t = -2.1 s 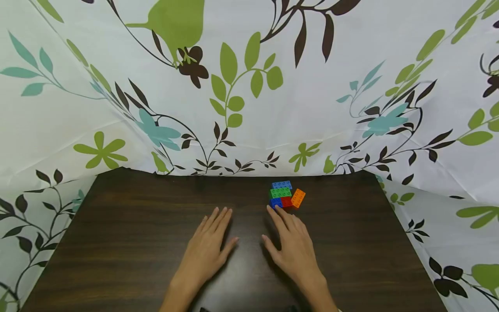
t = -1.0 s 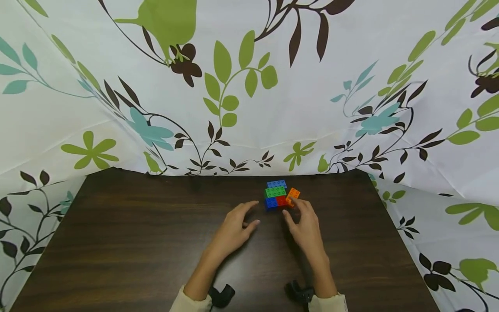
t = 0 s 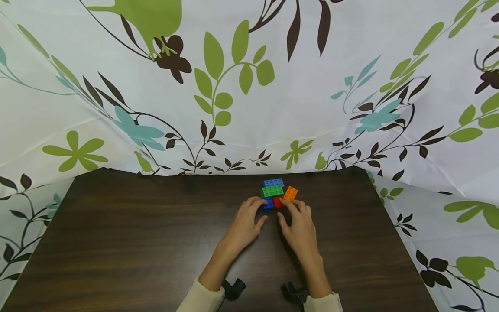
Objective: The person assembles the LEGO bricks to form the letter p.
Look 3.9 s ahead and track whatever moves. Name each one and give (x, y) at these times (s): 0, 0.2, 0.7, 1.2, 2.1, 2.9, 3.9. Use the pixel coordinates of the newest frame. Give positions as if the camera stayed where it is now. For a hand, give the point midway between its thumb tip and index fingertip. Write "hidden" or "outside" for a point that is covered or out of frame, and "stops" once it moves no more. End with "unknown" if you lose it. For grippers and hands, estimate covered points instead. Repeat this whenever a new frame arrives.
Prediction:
small dark blue square brick: (268, 203) (265, 208) (255, 212) (253, 215) (251, 216) (251, 217) (247, 216)
red square brick: (278, 202) (278, 203) (278, 203) (279, 204) (275, 208) (268, 208) (254, 212)
left hand: (266, 213) (265, 217) (256, 220) stops
right hand: (278, 210) (277, 210) (277, 210) (279, 208) (276, 211) (269, 210) (254, 214)

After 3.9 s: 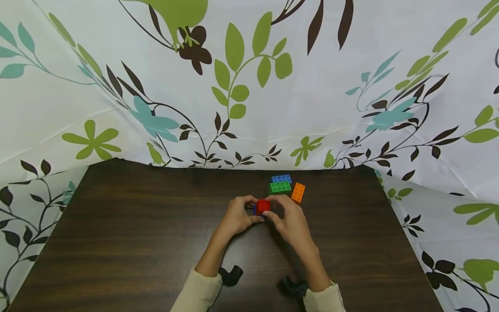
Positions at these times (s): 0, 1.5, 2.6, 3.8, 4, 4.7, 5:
right hand: (263, 208) (261, 210) (261, 210) (297, 195) (296, 196) (303, 197) (305, 197)

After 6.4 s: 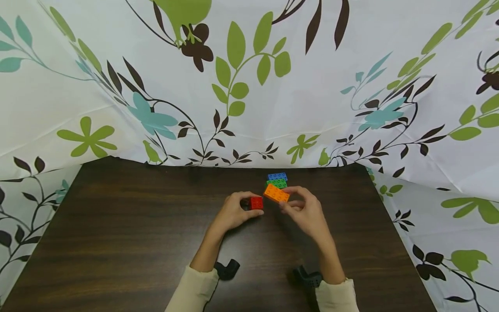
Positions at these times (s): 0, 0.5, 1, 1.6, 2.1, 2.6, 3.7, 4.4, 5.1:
orange rectangular brick: (276, 194) (266, 199) (265, 201) (264, 201) (263, 201) (259, 203) stops
left hand: (260, 208) (258, 207) (258, 208) (258, 208) (258, 208) (256, 207) (250, 209) stops
right hand: (280, 201) (271, 202) (269, 202) (268, 202) (267, 201) (273, 199) (283, 184) (282, 185) (286, 184)

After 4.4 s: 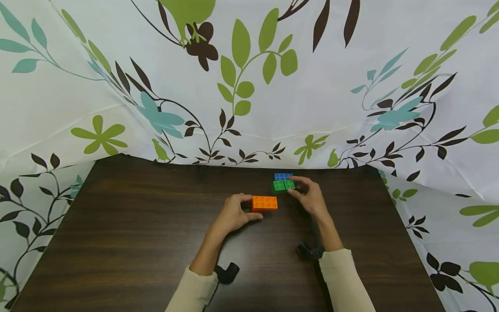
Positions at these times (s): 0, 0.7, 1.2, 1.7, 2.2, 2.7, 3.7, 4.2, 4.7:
green square brick: (289, 185) (293, 186) (292, 184) (285, 186) (279, 187) (267, 192) (262, 196) stops
right hand: (289, 186) (293, 185) (294, 184) (285, 186) (280, 187) (266, 192) (261, 197) stops

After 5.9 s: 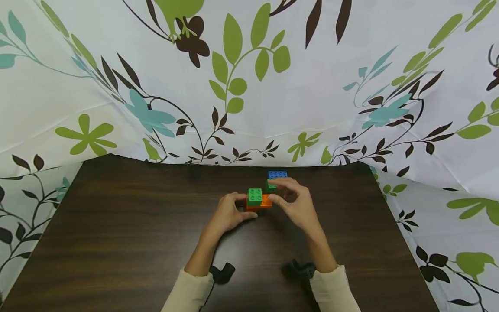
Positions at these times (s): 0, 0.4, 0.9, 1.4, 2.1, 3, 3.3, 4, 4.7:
left hand: (253, 210) (252, 209) (252, 210) (251, 210) (250, 200) stops
right hand: (266, 191) (276, 185) (274, 184) (271, 185) (272, 186) (278, 184) (279, 184) (278, 190) (272, 197)

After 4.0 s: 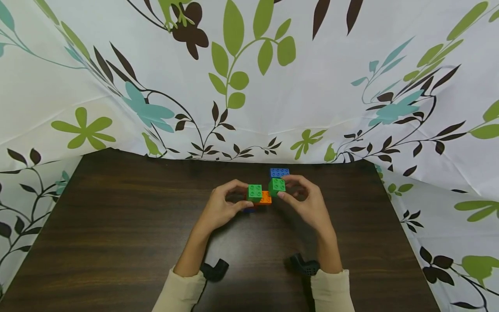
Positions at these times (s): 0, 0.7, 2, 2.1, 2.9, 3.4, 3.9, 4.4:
right hand: (280, 188) (274, 195) (273, 196) (273, 195) (289, 185) (289, 181) (288, 175) (284, 174)

